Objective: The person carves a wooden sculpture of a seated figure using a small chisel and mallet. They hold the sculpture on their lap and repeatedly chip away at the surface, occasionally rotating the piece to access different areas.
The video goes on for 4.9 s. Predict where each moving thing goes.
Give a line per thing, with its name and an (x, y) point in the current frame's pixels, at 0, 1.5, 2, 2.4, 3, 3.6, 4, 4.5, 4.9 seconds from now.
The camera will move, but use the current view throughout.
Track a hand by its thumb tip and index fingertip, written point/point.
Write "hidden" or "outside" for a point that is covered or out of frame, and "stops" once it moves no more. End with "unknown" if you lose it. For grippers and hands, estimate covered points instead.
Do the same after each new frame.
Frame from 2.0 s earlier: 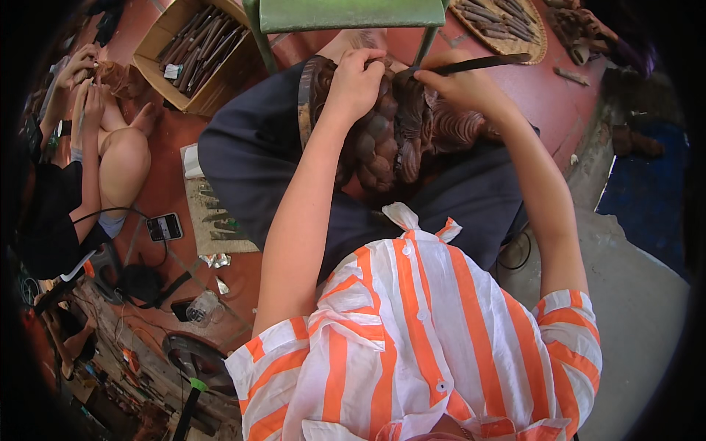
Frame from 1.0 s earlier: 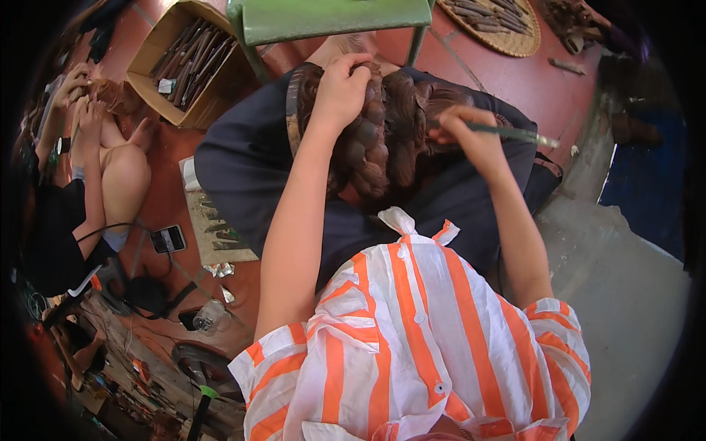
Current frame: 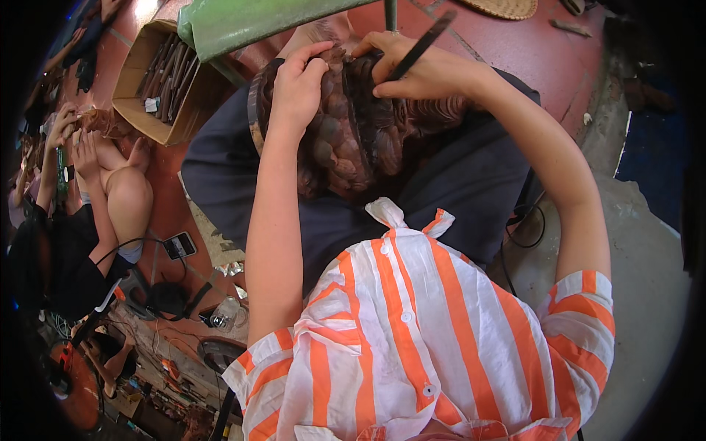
dark wooden seated-figure sculpture: (362, 121) hidden (364, 121) (364, 122) (365, 118) (372, 112) (384, 113) (364, 119) (363, 116)
long flat metal carving chisel: (410, 57) (406, 53) (408, 60) (406, 53) (459, 62) (467, 44) (555, 134) (500, 96) (515, 86)
right hand: (381, 90)/(387, 82) (374, 87)/(380, 79) (376, 89)/(380, 79) (370, 77)/(372, 69) (392, 71)/(394, 63) (400, 47)/(396, 46) (532, 86)/(524, 79) (478, 62)/(480, 62) (500, 49)/(490, 48)

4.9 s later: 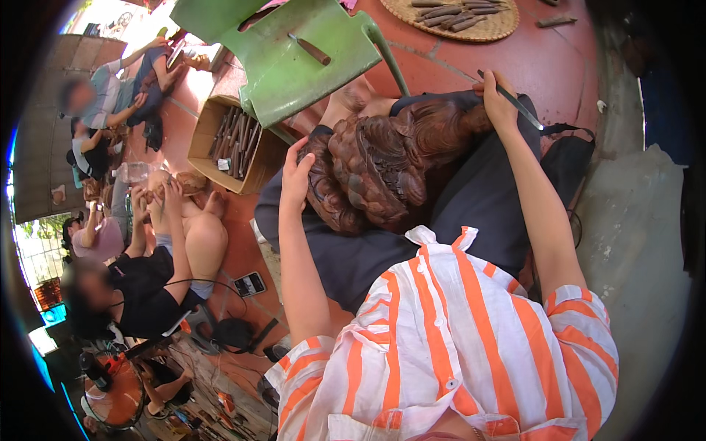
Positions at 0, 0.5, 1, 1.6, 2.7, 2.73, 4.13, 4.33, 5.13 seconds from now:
dark wooden seated-figure sculpture: (392, 160) (385, 157) (391, 147) (379, 153) (371, 156) (371, 155) (372, 151) stops
long flat metal carving chisel: (512, 100) (510, 101) (473, 46) (460, 159) (419, 159) (420, 158) (422, 159) (415, 147) (420, 159)
left hand: (312, 154)/(310, 139) (303, 162)/(301, 145) (343, 203)/(320, 189) (330, 187)/(316, 164) (367, 170)/(322, 150) stops
right hand: (487, 71)/(481, 74) (490, 68)/(476, 70) (444, 25)/(433, 30) (411, 143)/(412, 136) (385, 148)/(378, 148) (384, 145)/(377, 146) (381, 142)/(376, 141) (379, 140)/(373, 140) (380, 145)/(377, 144)

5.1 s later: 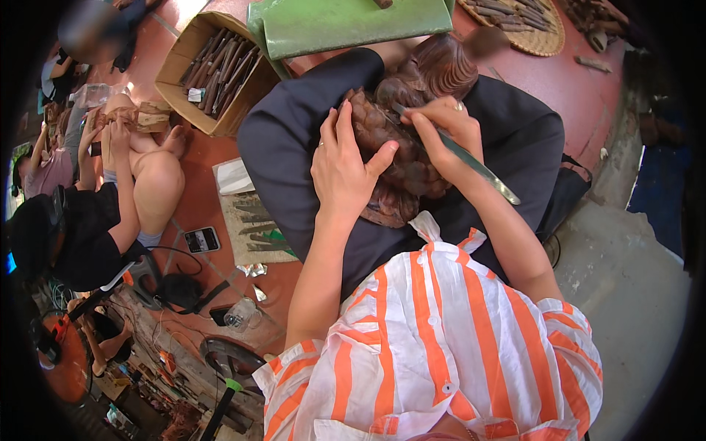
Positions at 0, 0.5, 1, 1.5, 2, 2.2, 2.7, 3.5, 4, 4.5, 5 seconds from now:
long flat metal carving chisel: (460, 153) (452, 167) (452, 161) (454, 151) (460, 164) (460, 169) (464, 158) (468, 165) (462, 171) (460, 159) (469, 157)
left hand: (396, 145)/(342, 104) (397, 145)/(348, 104) (400, 141)/(350, 100) (406, 142)/(353, 102) (411, 145)/(358, 104) unknown

